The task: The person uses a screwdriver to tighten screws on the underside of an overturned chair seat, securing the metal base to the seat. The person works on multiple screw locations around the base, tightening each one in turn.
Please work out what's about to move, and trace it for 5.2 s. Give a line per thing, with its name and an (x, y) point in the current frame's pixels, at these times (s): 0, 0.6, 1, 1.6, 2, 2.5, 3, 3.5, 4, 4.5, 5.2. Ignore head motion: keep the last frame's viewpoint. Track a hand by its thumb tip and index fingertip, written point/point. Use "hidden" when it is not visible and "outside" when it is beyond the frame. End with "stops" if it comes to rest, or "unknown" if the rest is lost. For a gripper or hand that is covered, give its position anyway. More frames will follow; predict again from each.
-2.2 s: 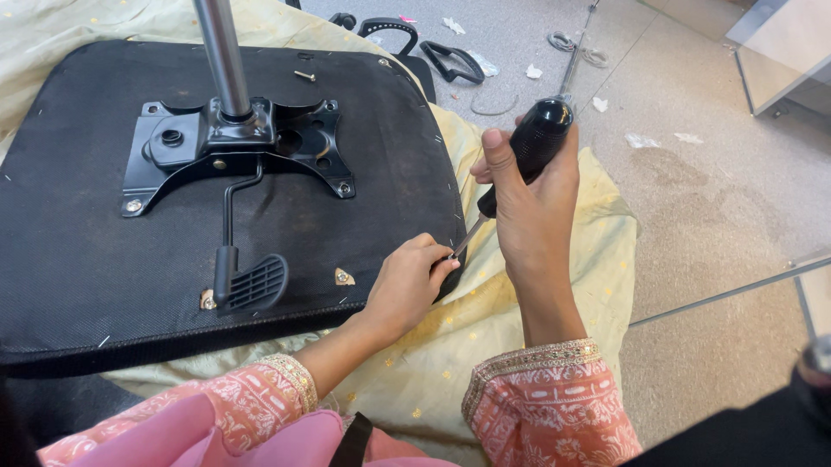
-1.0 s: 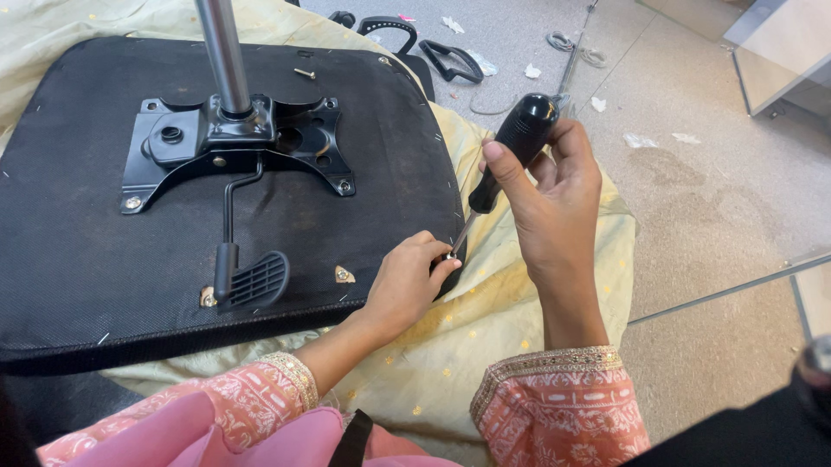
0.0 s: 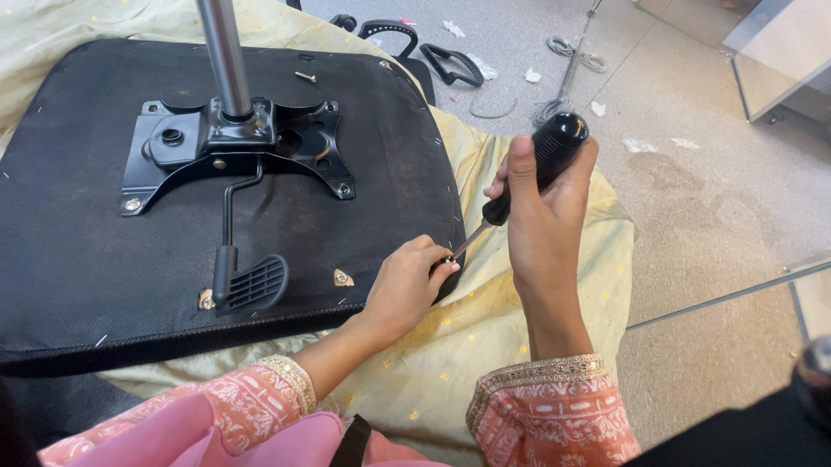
black-handled screwdriver: (532, 169) (521, 163) (508, 160) (516, 168) (507, 159) (515, 163) (517, 162) (511, 156) (512, 161) (527, 168) (504, 164)
left hand: (455, 266)/(450, 259) (455, 267)/(449, 258) (454, 265)/(449, 257) (454, 265)/(450, 257) (454, 266)/(448, 257) (453, 263)/(449, 255) (454, 265)/(449, 257) (453, 264)/(449, 258) (453, 266)/(449, 256) (489, 214)/(483, 184) (489, 188)/(503, 187)
right hand: (523, 136)/(538, 142) (496, 152)/(535, 136) (527, 142)/(516, 120) (541, 129)/(532, 135) (516, 143)/(526, 124) (549, 137)/(536, 114) (492, 145)/(537, 134) (534, 136)/(563, 85) (477, 148)/(518, 136) (496, 141)/(527, 129) (528, 146)/(534, 104)

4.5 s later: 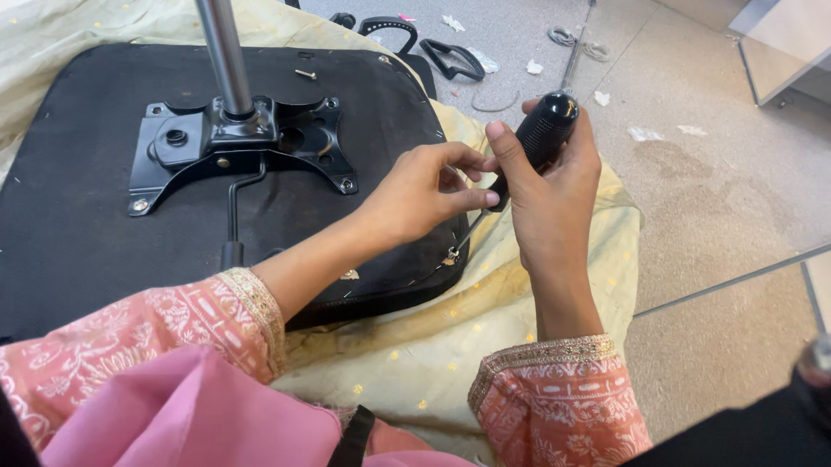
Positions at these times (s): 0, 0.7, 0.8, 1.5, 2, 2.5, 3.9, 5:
black-handled screwdriver: (527, 153) (504, 149) (504, 147) (501, 147) (520, 156) (498, 152) (501, 150) (502, 157)
left hand: (490, 201)/(483, 172) (489, 175)/(504, 174) (490, 178)/(500, 179) (487, 184)/(499, 191) (491, 201)/(499, 193) (489, 203)/(495, 191) (489, 196)/(491, 177) (484, 192)/(494, 182)
right hand: (495, 126)/(526, 113) (528, 129)/(533, 87) (521, 131)/(542, 76) (515, 140)/(536, 92) (483, 137)/(535, 115) (495, 129)/(532, 105) (510, 141)/(529, 83) (497, 139)/(524, 85)

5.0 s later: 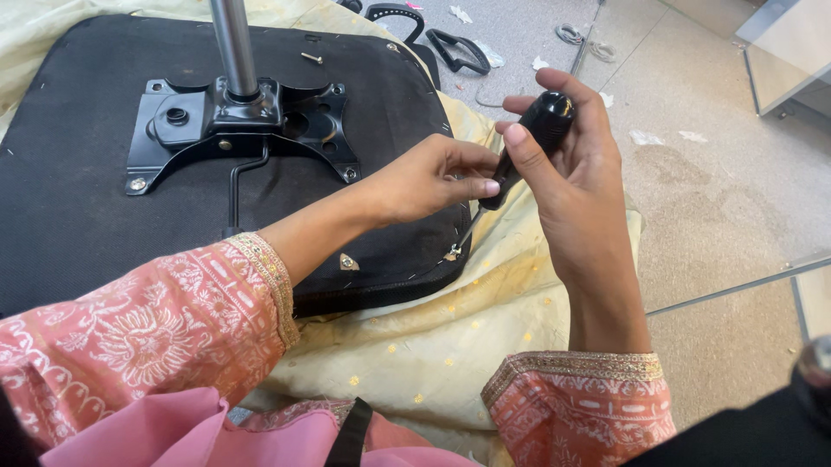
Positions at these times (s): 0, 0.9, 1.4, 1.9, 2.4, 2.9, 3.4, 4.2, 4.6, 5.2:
right hand: (514, 137)/(542, 83) (508, 152)/(533, 86) (489, 155)/(516, 132) (529, 146)/(555, 85) (519, 134)/(554, 73) (495, 145)/(533, 109) (516, 145)/(541, 87) (518, 139)/(538, 93) (518, 134)/(537, 97) (506, 144)/(539, 116)

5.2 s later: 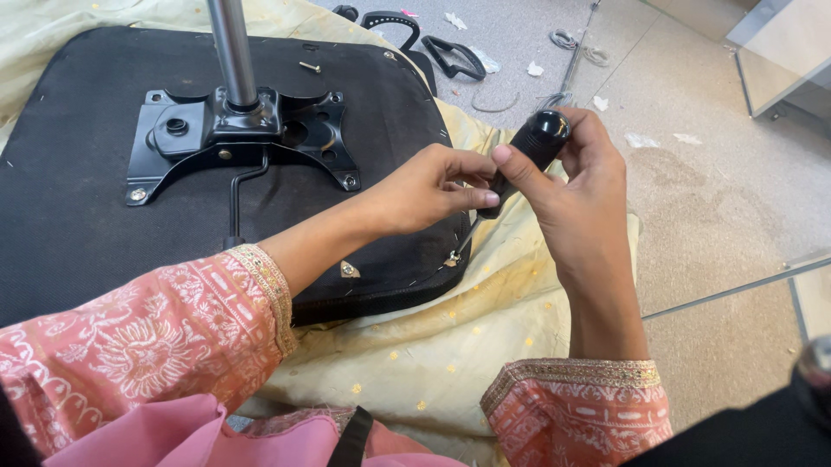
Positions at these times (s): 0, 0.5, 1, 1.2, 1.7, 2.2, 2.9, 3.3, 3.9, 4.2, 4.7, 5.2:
black-handled screwdriver: (519, 163) (515, 164) (508, 156) (512, 163) (509, 159) (513, 171) (506, 168) (504, 164) (503, 165) (504, 167) (505, 169) (504, 176)
right hand: (499, 149)/(532, 120) (501, 156)/(527, 113) (521, 146)/(535, 82) (498, 161)/(532, 103) (525, 143)/(536, 87) (490, 149)/(545, 121) (491, 156)/(523, 116) (521, 154)/(535, 96) (509, 148)/(525, 84) (504, 149)/(532, 93) (524, 161)/(536, 97) (497, 161)/(520, 96)

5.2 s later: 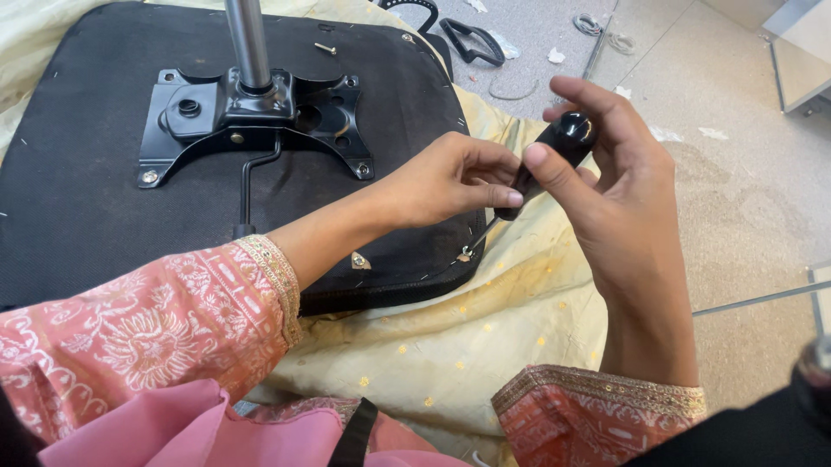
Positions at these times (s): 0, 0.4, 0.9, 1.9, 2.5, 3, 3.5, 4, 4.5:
left hand: (517, 201)/(524, 186) (518, 205)/(526, 185) (516, 186)/(531, 166) (513, 209)/(524, 194) (512, 196)/(527, 178) (514, 208)/(526, 192) (517, 195)/(533, 178) (514, 190)/(521, 168) (514, 203)/(526, 183)
right hand: (530, 152)/(558, 83) (534, 150)/(559, 88) (557, 149)/(571, 85) (530, 162)/(554, 109) (566, 146)/(567, 84) (526, 146)/(579, 115) (550, 139)/(567, 97) (558, 141)/(570, 99) (524, 139)/(566, 117)

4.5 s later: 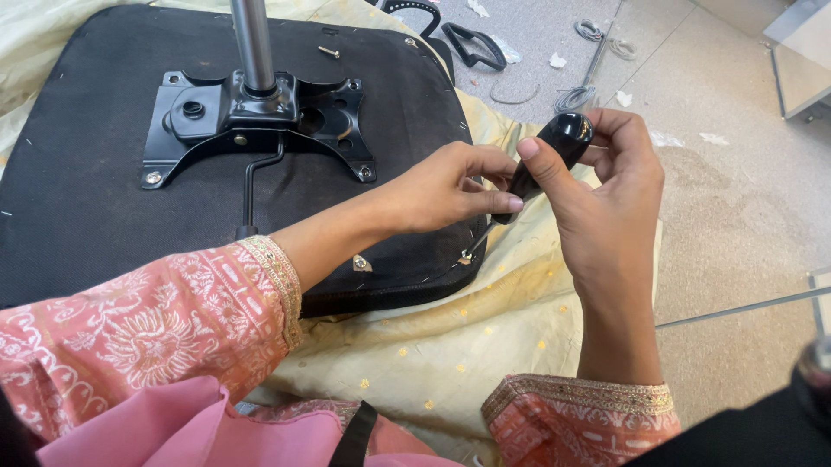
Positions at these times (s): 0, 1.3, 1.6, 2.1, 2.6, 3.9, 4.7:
left hand: (517, 208)/(528, 188) (522, 188)/(534, 175) (520, 207)/(516, 199) (522, 199)/(531, 184) (521, 211)/(531, 190) (522, 204)/(534, 183) (523, 193)/(536, 184)
right hand: (527, 144)/(569, 123) (547, 139)/(566, 93) (520, 146)/(561, 119) (553, 138)/(572, 87) (523, 151)/(554, 118) (542, 159)/(571, 102) (562, 160)/(576, 104)

